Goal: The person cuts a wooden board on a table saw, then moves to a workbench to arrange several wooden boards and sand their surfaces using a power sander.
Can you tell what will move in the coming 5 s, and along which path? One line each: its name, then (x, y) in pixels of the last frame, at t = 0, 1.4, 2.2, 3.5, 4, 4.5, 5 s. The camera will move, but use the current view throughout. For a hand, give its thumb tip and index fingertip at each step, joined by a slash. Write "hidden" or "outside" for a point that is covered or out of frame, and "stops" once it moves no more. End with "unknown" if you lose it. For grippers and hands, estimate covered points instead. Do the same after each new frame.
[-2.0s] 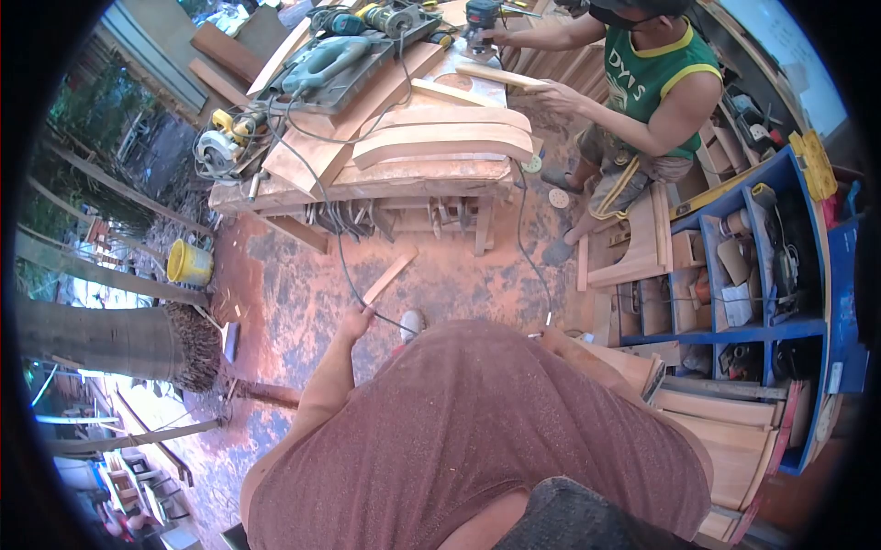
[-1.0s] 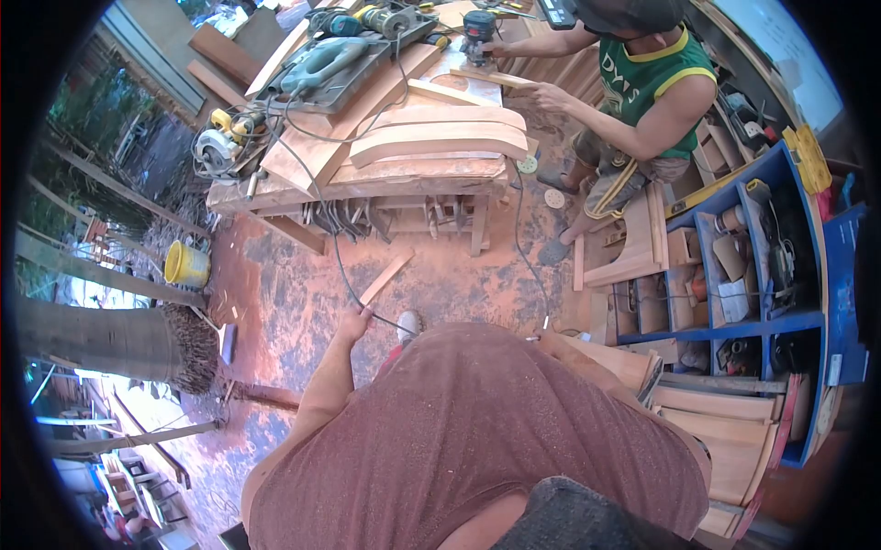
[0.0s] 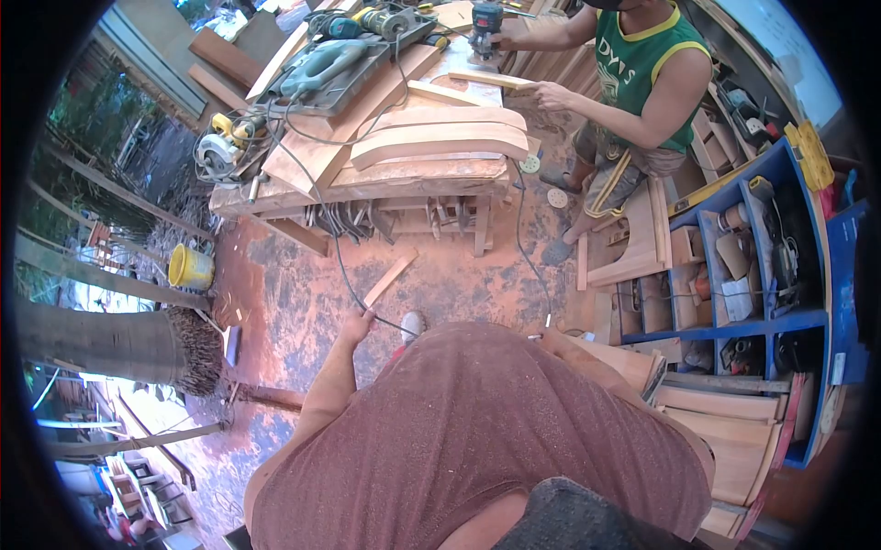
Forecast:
black power cord: (394, 326) (503, 307) (593, 182) hidden (173, 214) (227, 203) hidden
left hand: (372, 307)/(373, 317) (400, 289)/(391, 300) (618, 208)/(592, 214) unknown
right hand: (533, 337)/(534, 335) (532, 281)/(533, 276) (568, 108)/(566, 114) unknown

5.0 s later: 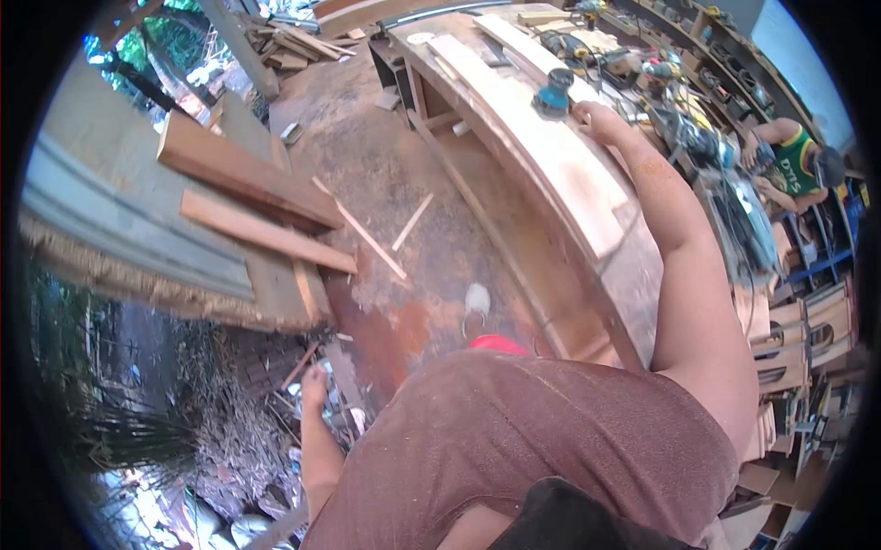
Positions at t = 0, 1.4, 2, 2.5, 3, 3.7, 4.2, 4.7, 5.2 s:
black power cord: hidden (476, 246) (480, 357) (492, 264) (558, 206) (558, 206) (558, 206) (706, 188) (746, 109)
teal orbital sander: (555, 94) (550, 244) hidden (588, 217) (608, 194) (609, 190) (602, 180) (608, 201) (608, 201)
long pale wooden board: (530, 137) (514, 111) (521, 122) (525, 120) (521, 110) (512, 109) (517, 102) (538, 129) (529, 118)
left hand: (322, 365)/(325, 368) (506, 97)/(524, 94) (493, 116)/(527, 101) (501, 113)/(530, 100) (502, 109)/(531, 96) (502, 112)/(531, 98) (500, 106)/(529, 95) stops
right hand: (577, 132)/(571, 112) (538, 205)/(558, 233) unknown

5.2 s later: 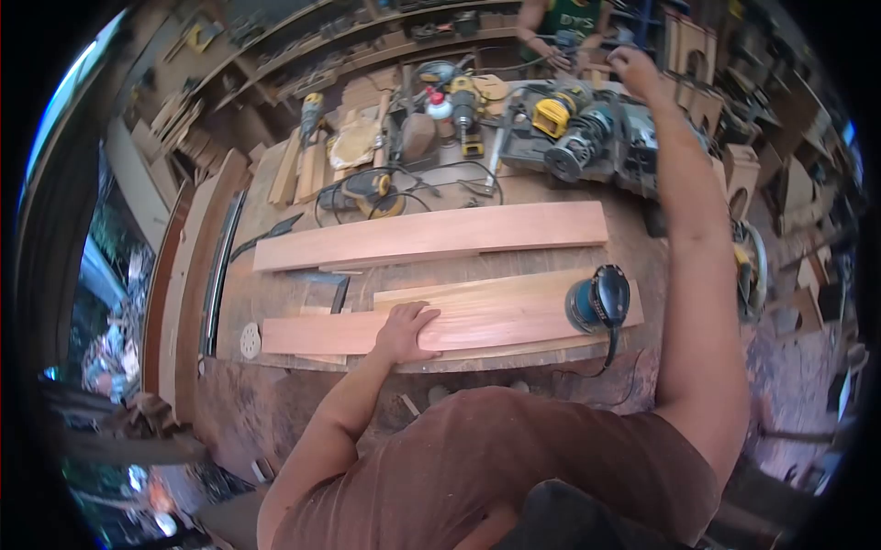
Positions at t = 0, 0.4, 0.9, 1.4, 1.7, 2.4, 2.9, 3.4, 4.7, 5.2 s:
black power cord: (606, 65) (548, 7) (483, 213) (344, 130) (268, 46) outside outside hidden (598, 373) (598, 373)
teal orbital sander: (597, 301) (597, 301) (597, 301) (597, 301) (597, 301) (599, 305) (599, 305) (600, 301) (515, 294) (455, 305)
long pale wooden board: (454, 322) (439, 324) (424, 323) (424, 323) (424, 323) (424, 323) (424, 323) (424, 323) (415, 330) (405, 331)
left hand: (436, 348)/(435, 306) (434, 347)/(435, 307) (336, 103)/(355, 103) (200, 57)/(219, 55) outside outside outside (326, 133)/(320, 104) (410, 353)/(401, 304) (410, 352)/(393, 299)
right hand: (611, 56)/(609, 55) (561, 9)/(565, 15) (592, 282)/(587, 275) (567, 234)/(564, 223) (541, 271)/(564, 233) (575, 299)/(614, 259) (575, 300)/(613, 261) (592, 276)/(607, 262) (484, 280)/(498, 258) (416, 298)/(425, 272)

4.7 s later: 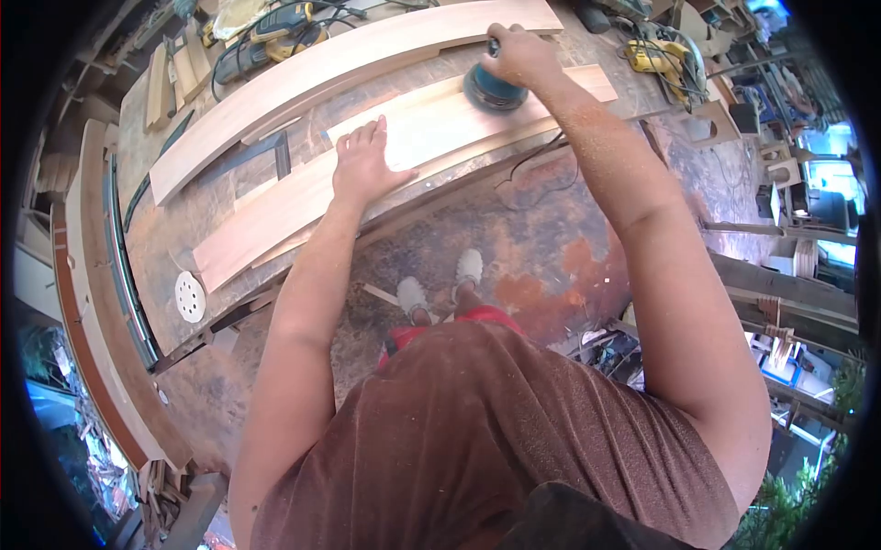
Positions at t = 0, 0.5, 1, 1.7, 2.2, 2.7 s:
teal orbital sander: (494, 81) (436, 104) (533, 82) (604, 64) (586, 59) (578, 87)
long pale wooden board: (402, 144) (390, 150) (417, 135) (458, 115) (452, 113) (418, 124)
left hand: (410, 168)/(380, 114) (411, 167)/(371, 109) (414, 168)/(375, 113) (413, 165)/(390, 109) (412, 161)/(391, 105) (536, 109)/(507, 66)
right hand: (488, 50)/(494, 28) (418, 80)/(422, 50) (540, 51)/(547, 33) (624, 41)/(630, 32) (603, 35)/(609, 23) (597, 59)/(602, 41)

